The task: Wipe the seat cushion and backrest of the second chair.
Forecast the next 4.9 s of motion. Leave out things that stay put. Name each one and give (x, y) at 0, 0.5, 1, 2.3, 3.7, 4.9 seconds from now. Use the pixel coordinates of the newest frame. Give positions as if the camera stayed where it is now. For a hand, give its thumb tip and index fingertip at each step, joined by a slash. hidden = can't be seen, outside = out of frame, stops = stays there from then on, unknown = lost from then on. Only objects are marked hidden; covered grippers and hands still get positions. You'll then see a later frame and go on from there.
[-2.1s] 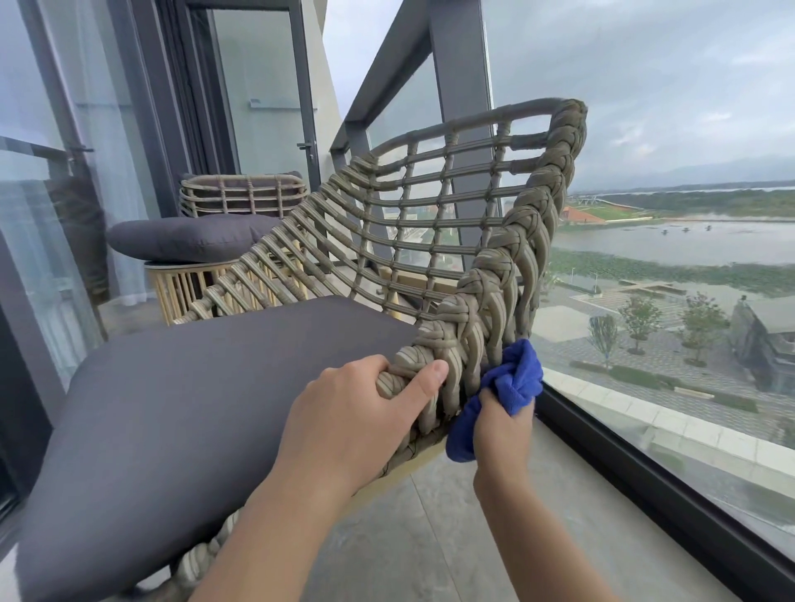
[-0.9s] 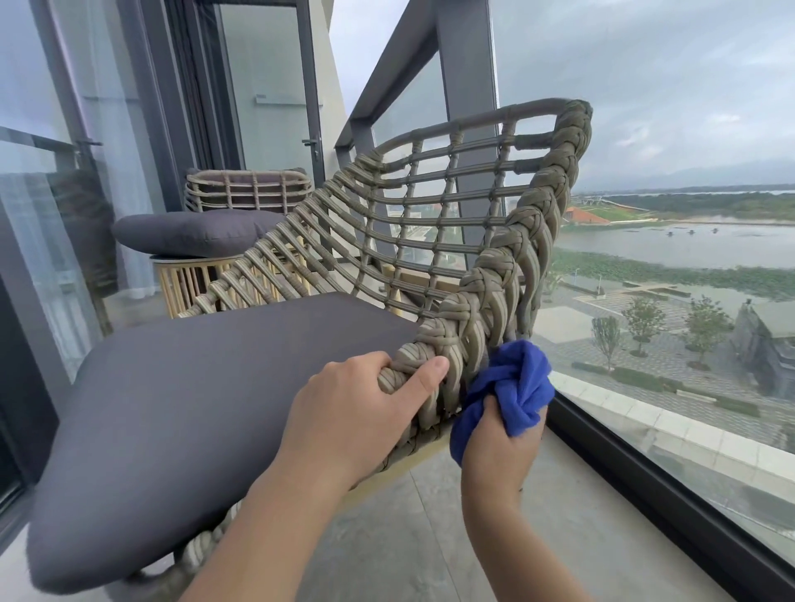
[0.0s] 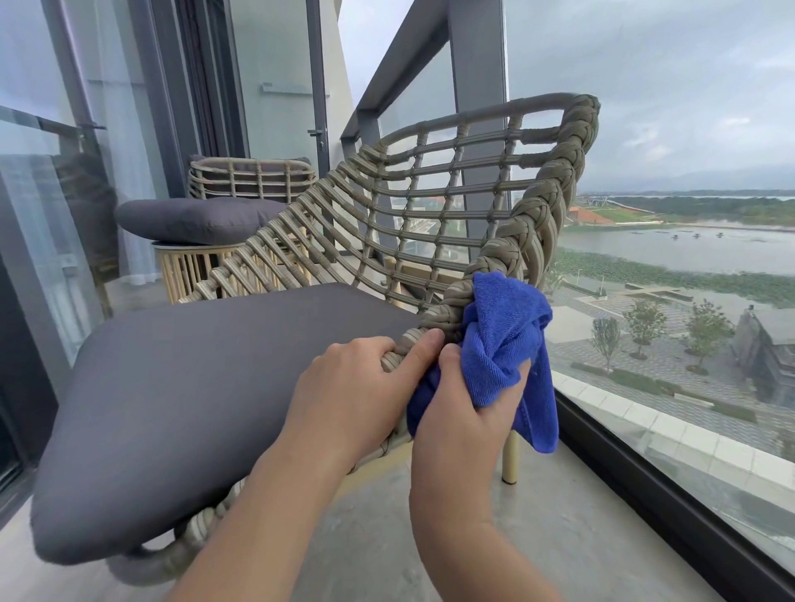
blue cleaning cloth: (491, 386) (484, 403) (470, 396) (495, 341) (460, 368) (431, 403)
wicker chair with gray cushion: (370, 305) (369, 304) (368, 305) (353, 312) (346, 314) (343, 312)
left hand: (438, 329)/(382, 385) (420, 319)/(376, 385) (419, 318)/(372, 383) (379, 371)/(372, 396) (370, 377)/(370, 393) (370, 378)/(370, 389)

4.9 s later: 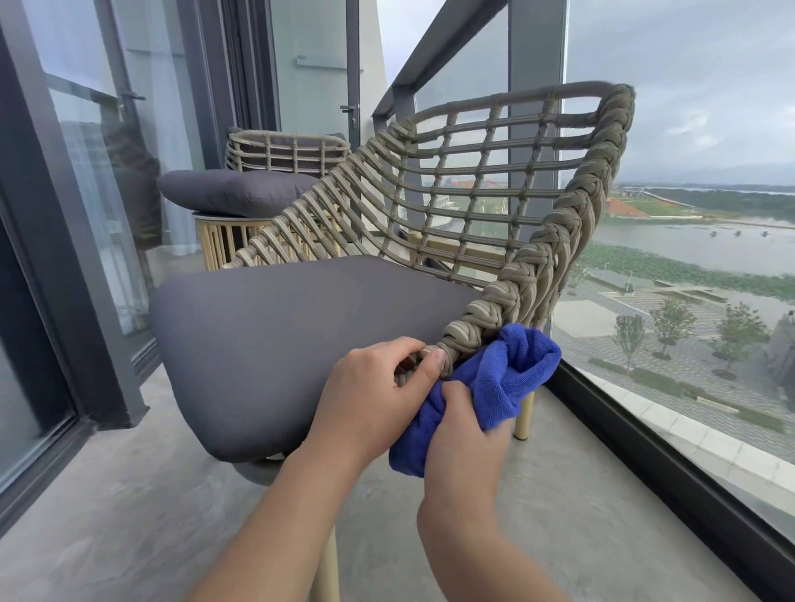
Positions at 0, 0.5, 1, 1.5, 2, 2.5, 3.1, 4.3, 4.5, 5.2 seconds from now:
blue cleaning cloth: (494, 379) (507, 375) (529, 344) (575, 284) (575, 281) (567, 279) (568, 278) (567, 213) (524, 233) (480, 261)
wicker chair with gray cushion: (410, 283) (412, 285) (414, 282) (416, 279) (418, 279) (419, 279) (418, 282) (427, 251) (424, 237) (425, 251)
left hand: (437, 350)/(431, 361) (435, 350)/(429, 366) (437, 347)/(431, 363) (438, 351)/(435, 362) (439, 347)/(426, 373) (438, 340)/(417, 364) (469, 348)/(421, 368) (465, 320)/(410, 358) (466, 318)/(411, 356) (487, 345)/(426, 356)
right hand: (444, 389)/(454, 376) (483, 372)/(494, 363) (484, 349)/(498, 333) (534, 299)/(545, 283) (529, 307)/(544, 297) (511, 303)/(535, 278) (510, 307)/(535, 281) (509, 281)/(534, 239) (493, 281)/(503, 253) (480, 262)/(504, 262)

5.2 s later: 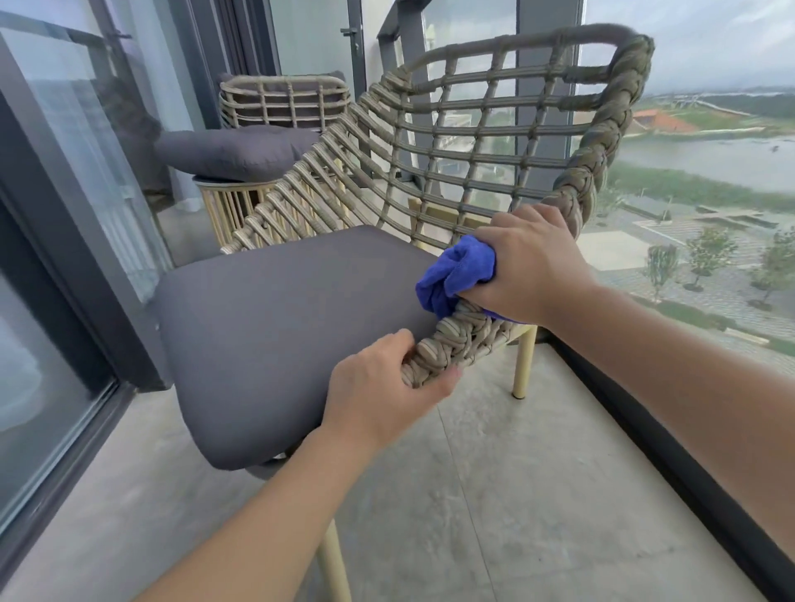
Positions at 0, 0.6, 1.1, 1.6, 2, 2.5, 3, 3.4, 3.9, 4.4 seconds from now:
blue cleaning cloth: (455, 273) (438, 305) (532, 313) (553, 299) (213, 304) (264, 496) (520, 456) (495, 449) (506, 428) (352, 424)
wicker chair with gray cushion: (397, 267) (401, 265) (421, 376) (379, 365) (399, 335) (345, 334) (376, 346) (375, 334) (365, 307) (300, 276)
left hand: (455, 364)/(399, 371) (432, 410)/(400, 382) outside/(316, 512) outside/(274, 529) (163, 435)/(125, 406) (179, 374)/(132, 338) (420, 398)/(277, 313) (438, 375)/(294, 311) (428, 383)/(339, 338) (292, 341)/(222, 325)
right hand: (451, 280)/(482, 269) (436, 310)/(465, 284) (597, 291)/(636, 225) (615, 350)/(674, 298) (282, 325)/(318, 280) (304, 428)/(288, 341) (550, 424)/(559, 331) (526, 392)/(513, 357) (528, 379)/(498, 339) (384, 379)/(342, 352)

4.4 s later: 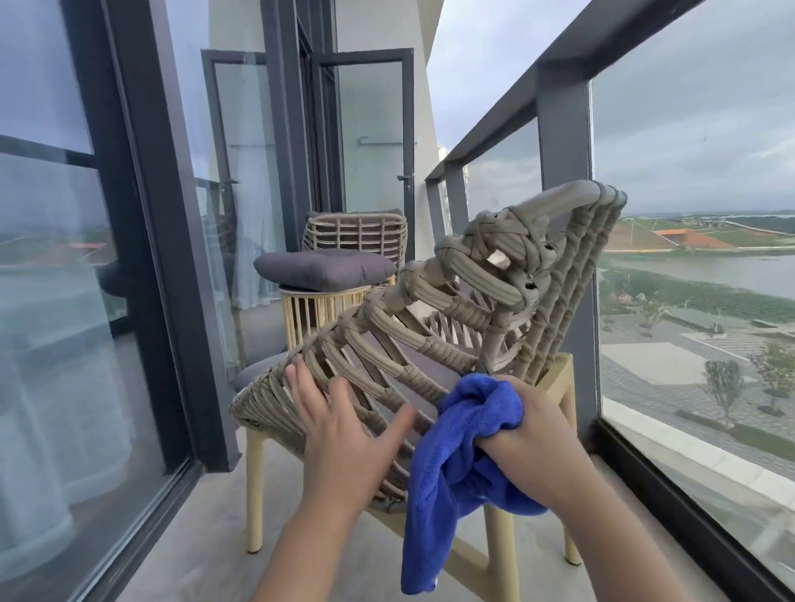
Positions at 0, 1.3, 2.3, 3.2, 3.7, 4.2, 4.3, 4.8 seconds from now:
blue cleaning cloth: (457, 459) (464, 467) (436, 475) (345, 498) (397, 474) (421, 458) stops
wicker chair with gray cushion: (422, 366) (390, 355) (390, 360) (374, 356) (377, 359) (378, 355) stops
left hand: (416, 406)/(361, 396) (407, 385)/(285, 348) (362, 388)/(294, 357) (262, 388)/(200, 353) (289, 399)/(223, 377) (333, 407)/(223, 394) (327, 404)/(224, 393) (335, 387)/(217, 392)
right hand: (476, 432)/(451, 413) (478, 428)/(495, 345) (448, 434)/(431, 419) (362, 446)/(351, 430) (419, 422)/(421, 408) (432, 422)/(439, 410) (434, 420)/(434, 405) (437, 414)/(435, 401)

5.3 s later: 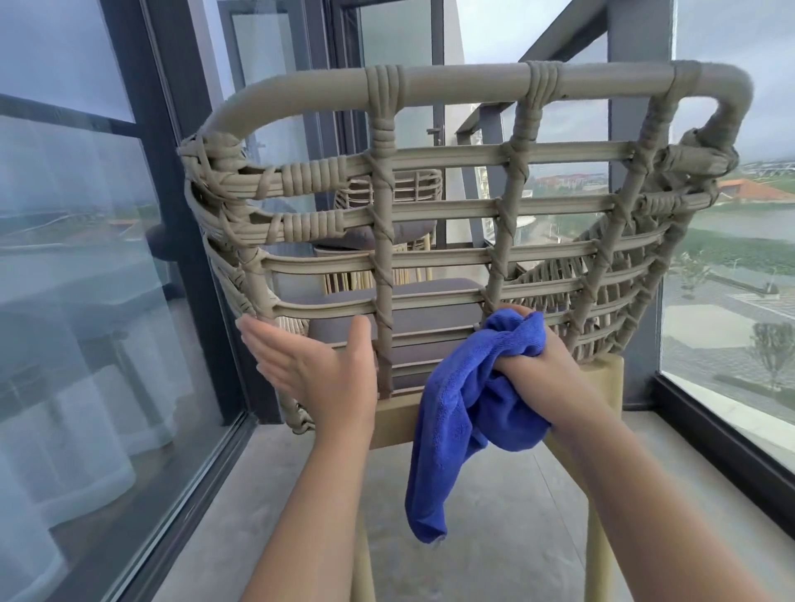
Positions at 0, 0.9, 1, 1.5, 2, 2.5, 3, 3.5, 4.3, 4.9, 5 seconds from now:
blue cleaning cloth: (472, 400) (532, 412) (539, 400) (528, 398) (523, 408) (495, 416) (480, 434) (573, 425) (561, 416) (502, 432) (506, 441)
wicker chair with gray cushion: (447, 285) (431, 293) (431, 292) (427, 293) (426, 289) (406, 284) (386, 287) (383, 288) stops
left hand: (360, 319)/(243, 319) (433, 361)/(350, 340) (429, 363)/(349, 343) (433, 360)/(350, 347) (449, 352)/(344, 341) (393, 349)/(304, 330) (358, 335)/(274, 328) (465, 349)/(374, 329) (464, 344)/(372, 331) (369, 333)/(316, 310) (357, 333)/(311, 310)
right hand: (492, 359)/(489, 341) (540, 360)/(536, 343) (555, 354)/(556, 339) (539, 362)/(535, 340) (543, 361)/(536, 335) (504, 364)/(518, 352) (479, 377)/(479, 352) (582, 366)/(568, 357) (578, 361)/(573, 354) (501, 384)/(491, 353) (505, 391)/(484, 367)

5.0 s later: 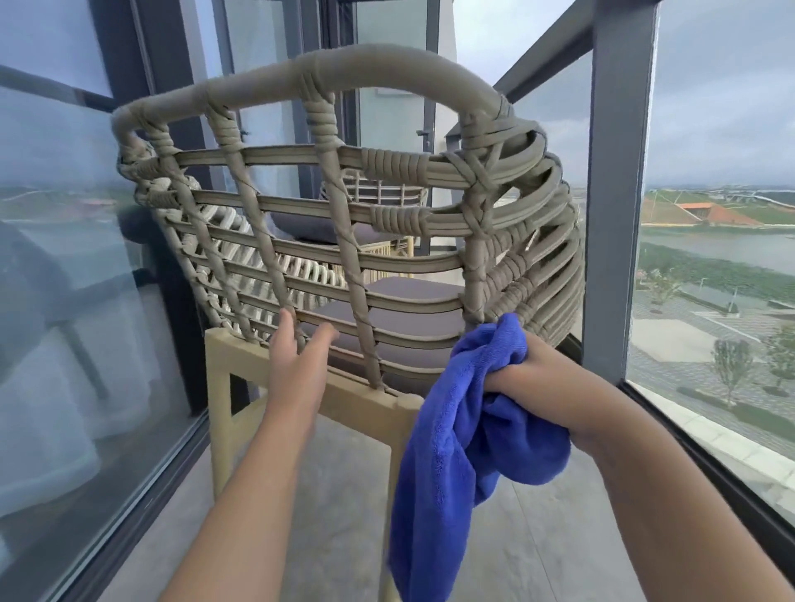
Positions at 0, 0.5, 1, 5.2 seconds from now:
blue cleaning cloth: (470, 434) (497, 431) (519, 404) (257, 226)
left hand: (330, 324)/(285, 299) (411, 325)/(336, 325) (481, 344)/(354, 326) unknown
right hand: (471, 384)/(454, 361) (497, 368)/(485, 364) (528, 355)/(526, 348) (268, 223)/(275, 160)

